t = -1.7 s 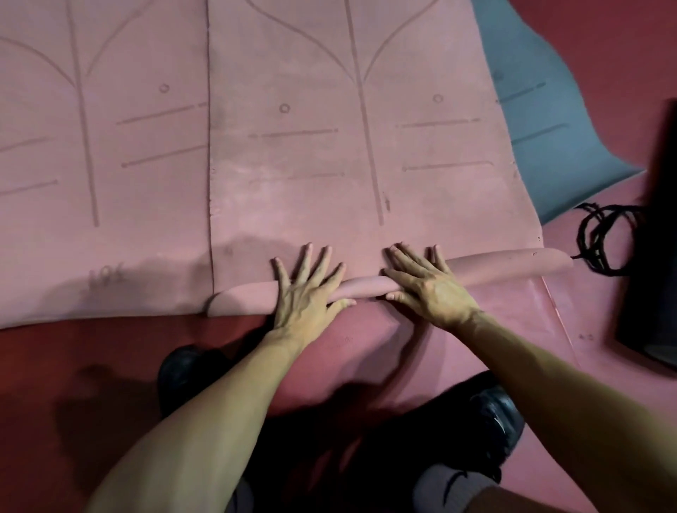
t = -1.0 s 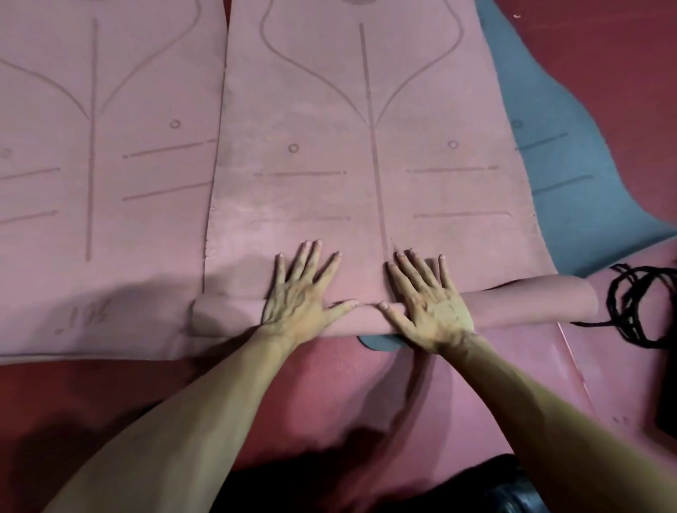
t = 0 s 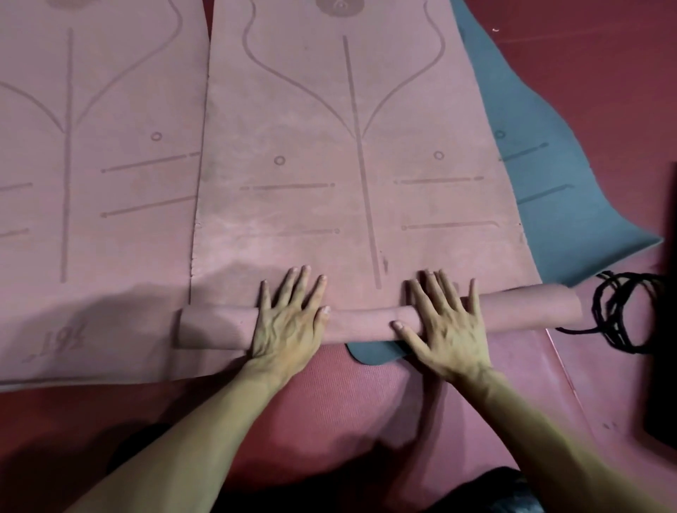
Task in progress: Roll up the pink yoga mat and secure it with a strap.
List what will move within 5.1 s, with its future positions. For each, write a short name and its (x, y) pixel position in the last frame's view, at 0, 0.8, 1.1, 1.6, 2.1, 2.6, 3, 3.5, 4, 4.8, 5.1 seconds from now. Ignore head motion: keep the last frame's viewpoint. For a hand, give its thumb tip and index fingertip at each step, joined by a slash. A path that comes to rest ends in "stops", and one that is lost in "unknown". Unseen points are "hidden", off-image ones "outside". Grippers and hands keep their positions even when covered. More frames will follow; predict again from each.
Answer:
pink yoga mat: (362, 169) (363, 163) (359, 156) (359, 148) (361, 142) (358, 138) (355, 120) (336, 156) (337, 156) (336, 174) (337, 171)
left hand: (319, 308)/(317, 279) (351, 299)/(338, 258) (350, 305)/(341, 271) (348, 279)/(337, 243) (358, 287)/(345, 241) (349, 285)/(336, 231) (321, 280)/(311, 243) (278, 366)/(270, 329) (273, 354)/(274, 318) (246, 381)/(254, 342) (259, 384)/(272, 339)
right hand: (395, 319)/(412, 279) (416, 271)/(432, 254) (408, 261)/(434, 239) (390, 247)/(421, 228) (389, 255)/(408, 230) (392, 285)/(401, 246) (393, 281)/(396, 239) (362, 372)/(372, 320) (409, 363)/(417, 323) (410, 385)/(417, 345) (417, 378)/(405, 339)

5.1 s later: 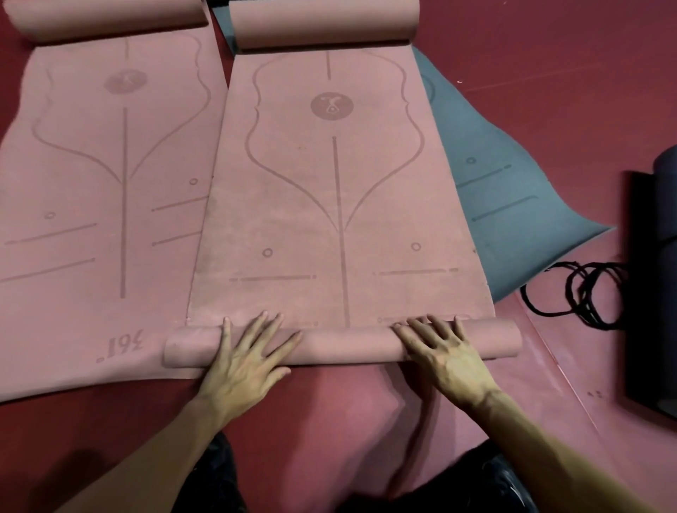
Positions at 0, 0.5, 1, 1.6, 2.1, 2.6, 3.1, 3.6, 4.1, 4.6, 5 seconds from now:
left hand: (286, 366)/(295, 329) (294, 371)/(304, 323) (293, 376)/(302, 340) (305, 346)/(307, 318) (302, 353)/(309, 317) (305, 348)/(302, 306) (306, 344)/(305, 304) (299, 332)/(307, 294) (305, 353)/(307, 312) (312, 340)/(308, 304) (316, 325)/(312, 286)
right hand: (417, 355)/(403, 323) (400, 355)/(401, 327) (405, 367)/(404, 335) (396, 360)/(395, 327) (394, 339)/(392, 307) (379, 343)/(386, 301) (382, 341)/(394, 298) (395, 324)/(395, 298) (392, 335)/(393, 297) (391, 327)/(400, 303) (395, 328)/(405, 290)

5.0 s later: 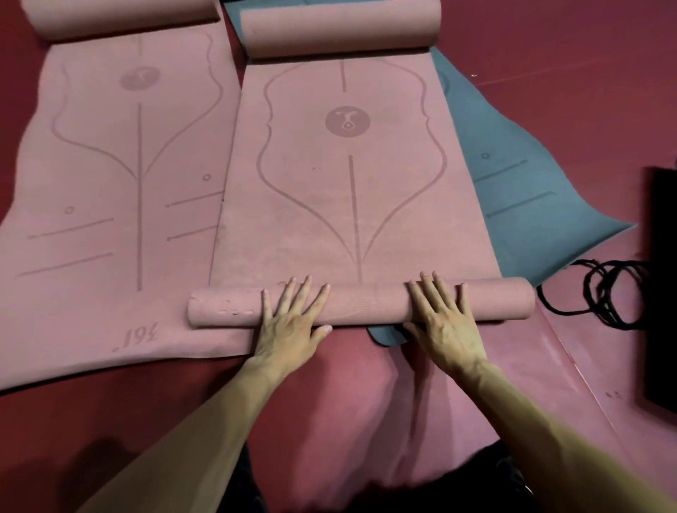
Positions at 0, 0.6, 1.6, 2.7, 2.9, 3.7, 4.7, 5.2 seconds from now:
pink yoga mat: (352, 175) (350, 167) (347, 159) (352, 192) (350, 188) (348, 179) (352, 168) (348, 160)
left hand: (328, 321)/(324, 282) (322, 295)/(318, 264) (315, 302)/(317, 255) (311, 356)/(319, 312) (323, 329)/(326, 291) (325, 314)/(308, 273) (336, 294)/(326, 251) (344, 278)/(326, 232)
right hand: (408, 325)/(418, 287) (400, 308)/(419, 275) (400, 292)/(407, 255) (408, 334)/(409, 292) (414, 329)/(419, 295) (397, 315)/(407, 270) (374, 293)/(396, 244) (370, 280)/(389, 226)

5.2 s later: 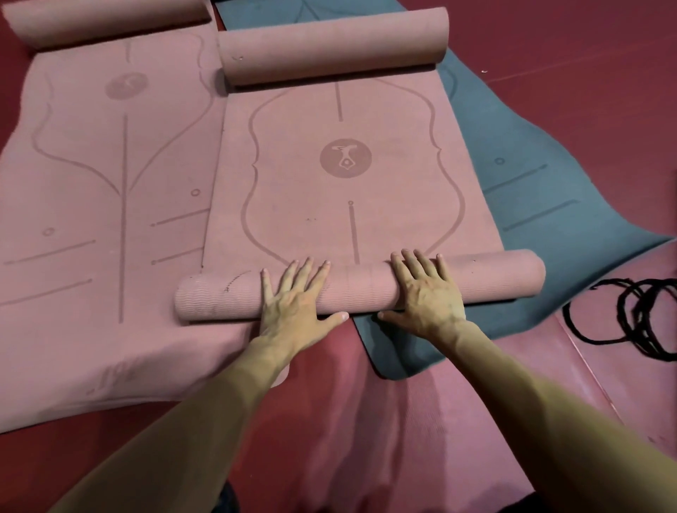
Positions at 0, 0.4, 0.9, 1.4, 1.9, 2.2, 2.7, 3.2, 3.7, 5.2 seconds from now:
pink yoga mat: (348, 175) (345, 168) (347, 170) (350, 222) (349, 226) (350, 224) (348, 218) (345, 214) (344, 207) (346, 184)
left hand: (346, 307)/(325, 255) (345, 298)/(327, 243) (318, 313)/(319, 267) (318, 397)/(320, 340) (324, 383)/(323, 330) (322, 378)/(313, 329) (342, 382)/(335, 326) (348, 363)/(327, 311) (342, 337)/(314, 286) (331, 301)/(328, 258)
right hand: (376, 309)/(395, 247) (388, 310)/(401, 250) (405, 307)/(404, 266) (415, 380)/(419, 344) (403, 383)/(410, 337) (402, 363)/(413, 312) (407, 336)/(416, 296) (388, 351)/(414, 290) (377, 336)/(405, 277) (366, 286)/(389, 232)

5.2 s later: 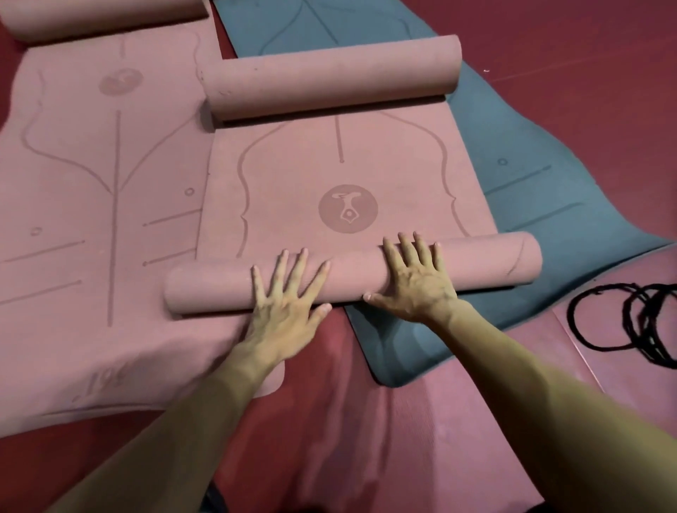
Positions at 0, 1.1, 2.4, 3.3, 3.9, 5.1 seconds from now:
pink yoga mat: (345, 185) (350, 242) (348, 232) (350, 213) (347, 205) (345, 194)
left hand: (329, 307)/(326, 261) (339, 392)/(317, 332) (342, 345)/(313, 299) (354, 316)/(318, 271) (355, 283)/(318, 243) (356, 269)/(322, 229)
right hand: (365, 291)/(389, 234) (422, 389)/(411, 331) (413, 333)/(428, 279) (379, 303)/(423, 262) (378, 295)/(415, 247) (362, 271)/(404, 223)

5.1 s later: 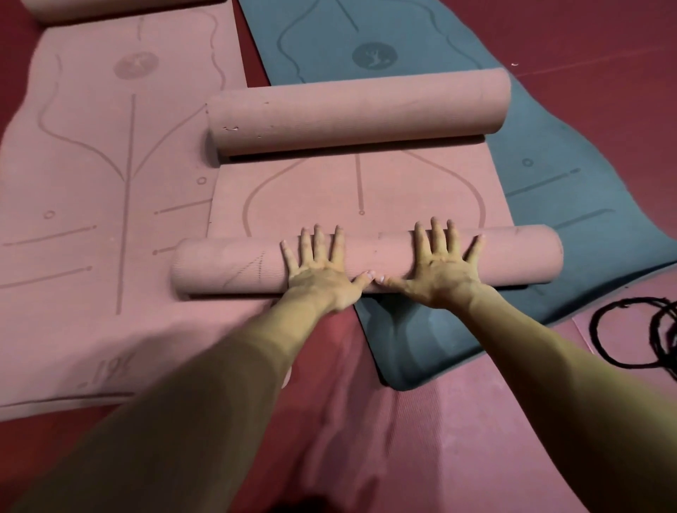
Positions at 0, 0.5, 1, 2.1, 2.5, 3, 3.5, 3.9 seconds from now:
pink yoga mat: (361, 190) (360, 182) (358, 200) (356, 276) (354, 273) (352, 267) (350, 259) (348, 253)
left hand: (369, 268)/(335, 225) (368, 237)/(348, 202) (346, 301)/(348, 237) (350, 377)/(343, 305) (342, 360)/(327, 300) (332, 362)/(316, 304) (336, 352)/(313, 291) (339, 338)/(311, 278)
right hand: (375, 271)/(421, 223) (397, 257)/(426, 212) (441, 311)/(436, 252) (425, 364)/(423, 298) (402, 362)/(426, 317) (402, 366)/(428, 300) (387, 341)/(416, 278) (384, 319)/(418, 266)

